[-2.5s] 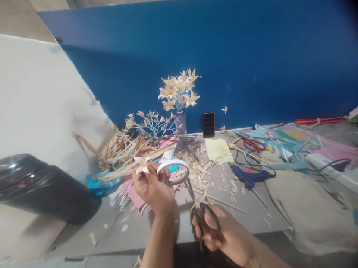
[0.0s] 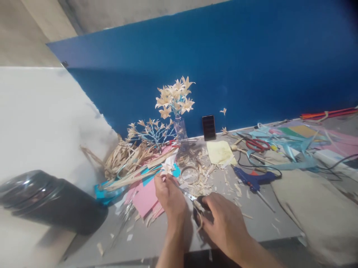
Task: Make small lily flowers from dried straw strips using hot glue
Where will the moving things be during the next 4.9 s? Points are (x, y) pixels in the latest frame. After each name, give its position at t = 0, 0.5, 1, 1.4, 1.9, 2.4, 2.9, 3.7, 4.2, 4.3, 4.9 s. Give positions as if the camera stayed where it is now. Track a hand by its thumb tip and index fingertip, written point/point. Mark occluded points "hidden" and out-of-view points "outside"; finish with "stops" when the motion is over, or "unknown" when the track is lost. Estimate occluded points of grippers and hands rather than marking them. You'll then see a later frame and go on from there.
black-handled scissors: (195, 203) (218, 186) (214, 186) stops
small straw lily flower: (167, 170) (172, 185) (175, 186) (178, 187) (170, 187) (181, 196) (184, 193) (176, 192) (179, 199) stops
short strip of white tape: hidden hidden hidden hidden (215, 206) (201, 233) (199, 243) (186, 242) (192, 259) (191, 261) (185, 264)
left hand: (168, 174)/(171, 179) (175, 186)/(173, 192) unknown
right hand: (203, 212)/(202, 207) (225, 195)/(226, 194) (221, 192)/(224, 193) (206, 210)/(207, 206) (212, 208)/(215, 218) (209, 236)/(207, 243) (199, 252)/(199, 244) (194, 244)/(194, 239) (194, 239)/(196, 244) (194, 241)/(195, 248) (197, 247)/(186, 254)

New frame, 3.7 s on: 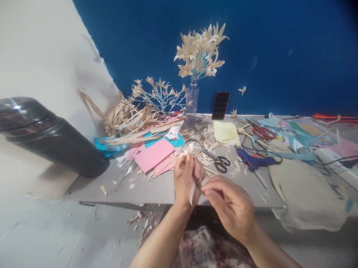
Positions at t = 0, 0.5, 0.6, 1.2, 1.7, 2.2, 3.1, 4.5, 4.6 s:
small straw lily flower: (186, 153) (190, 159) (189, 160) (188, 158) (193, 159) (189, 159) (189, 150) (212, 107) (213, 108)
short strip of white tape: (194, 194) (198, 207) (198, 208) (192, 209) (188, 203) (192, 206) (196, 194) (211, 134) (209, 131)
left hand: (191, 154)/(192, 165) (190, 164)/(191, 167) (190, 164)/(191, 168) (191, 160)/(194, 174) (197, 161)/(198, 167) (192, 162)/(194, 173) (192, 152)/(194, 160) (218, 105)/(213, 118) (220, 106)/(215, 117)
right hand: (203, 196)/(201, 193) (200, 193)/(202, 197) (200, 194)/(202, 199) (204, 199)/(195, 202) (206, 201)/(203, 202) (202, 198)/(200, 198) (204, 183)/(203, 185) (222, 135)/(221, 138) (222, 135)/(221, 137)

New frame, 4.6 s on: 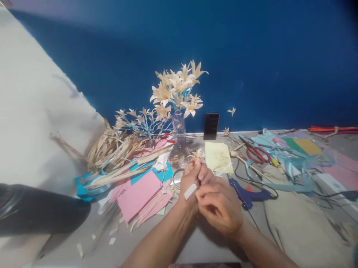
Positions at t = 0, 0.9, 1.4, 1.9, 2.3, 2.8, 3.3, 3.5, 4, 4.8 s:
small straw lily flower: (196, 156) (188, 154) (192, 178) (190, 187) (186, 185) (191, 182) (189, 183) (188, 183) (185, 189) (185, 192)
short strip of white tape: (190, 191) (201, 188) (212, 193) (205, 193) (202, 191) (202, 195) (199, 194) (196, 196) (194, 199) (193, 199)
left hand: (203, 157)/(200, 164) (190, 156)/(188, 165) (197, 184)/(195, 190) (196, 192)/(191, 198) (193, 188)/(187, 192) (195, 190)/(193, 194) (195, 189)/(191, 193) (194, 191)/(188, 193) (191, 193)/(186, 194) (188, 193)/(182, 195)
right hand: (205, 195)/(202, 207) (206, 189)/(212, 190) (218, 196)/(222, 195) (211, 195)/(215, 195) (208, 195)/(212, 194) (206, 197)/(210, 198) (203, 195)/(207, 198) (201, 196)/(206, 199) (198, 200)/(202, 202) (199, 206)/(199, 207)

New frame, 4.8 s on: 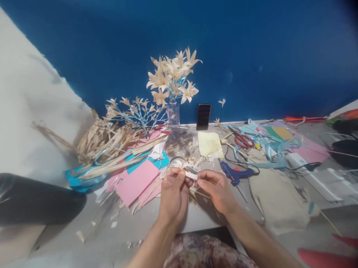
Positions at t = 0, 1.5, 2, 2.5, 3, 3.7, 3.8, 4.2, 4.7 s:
small straw lily flower: (184, 170) (188, 180) (193, 190) (182, 180) (188, 175) (189, 167) stops
left hand: (187, 170)/(181, 173) (189, 181)/(184, 183) (191, 189)/(186, 191) (186, 182)/(183, 180) (188, 175)/(183, 178) (193, 168)/(188, 169) (193, 169)/(189, 169) (193, 168)/(186, 172) (191, 171)/(185, 170)
right hand: (197, 181)/(196, 183) (199, 179)/(196, 184) (202, 181)/(196, 187) (195, 180)/(193, 186) (199, 173)/(195, 178) (204, 168)/(201, 174) stops

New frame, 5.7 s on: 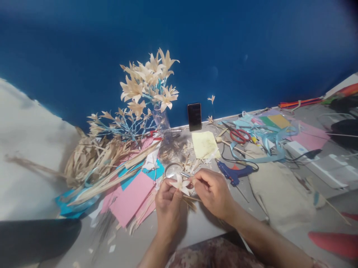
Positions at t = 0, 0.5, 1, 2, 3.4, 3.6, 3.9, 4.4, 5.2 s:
small straw lily flower: (181, 185) (182, 187) (174, 182) (169, 187) (171, 191) (170, 191) (169, 191) (178, 202) (171, 192)
left hand: (183, 187)/(177, 188) (183, 188)/(179, 190) (183, 185)/(182, 182) (185, 184)/(174, 184) (189, 187)/(178, 189) (187, 186)/(177, 189) (184, 184)/(175, 189) (188, 190)/(181, 199) (187, 186)/(176, 190)
right hand: (197, 181)/(193, 189) (196, 182)/(192, 189) (195, 183)/(190, 191) (193, 183)/(191, 188) (196, 189)/(196, 197) (196, 189)/(196, 197) (193, 186)/(192, 192) (194, 186)/(192, 192) (196, 187)/(195, 192)

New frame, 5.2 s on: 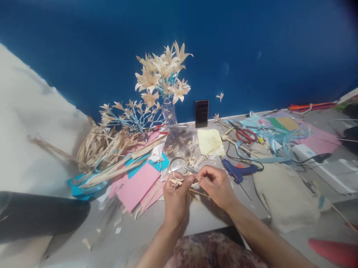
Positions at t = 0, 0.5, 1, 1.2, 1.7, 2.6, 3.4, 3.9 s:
small straw lily flower: (177, 182) (180, 187) (180, 189) (179, 189) (177, 185) (174, 188) (177, 188) (186, 194)
left hand: (192, 177)/(182, 180) (192, 180)/(184, 186) (192, 181)/(184, 187) (192, 181)/(184, 188) (192, 180)/(183, 183) (189, 180)/(179, 186) (190, 180)/(182, 185) (191, 185)/(184, 189)
right hand: (201, 179)/(200, 184) (198, 180)/(200, 186) (198, 180)/(200, 188) (200, 181)/(200, 188) (201, 181)/(201, 189) (197, 183)/(196, 188) (197, 182)/(193, 187) (197, 183)/(191, 188)

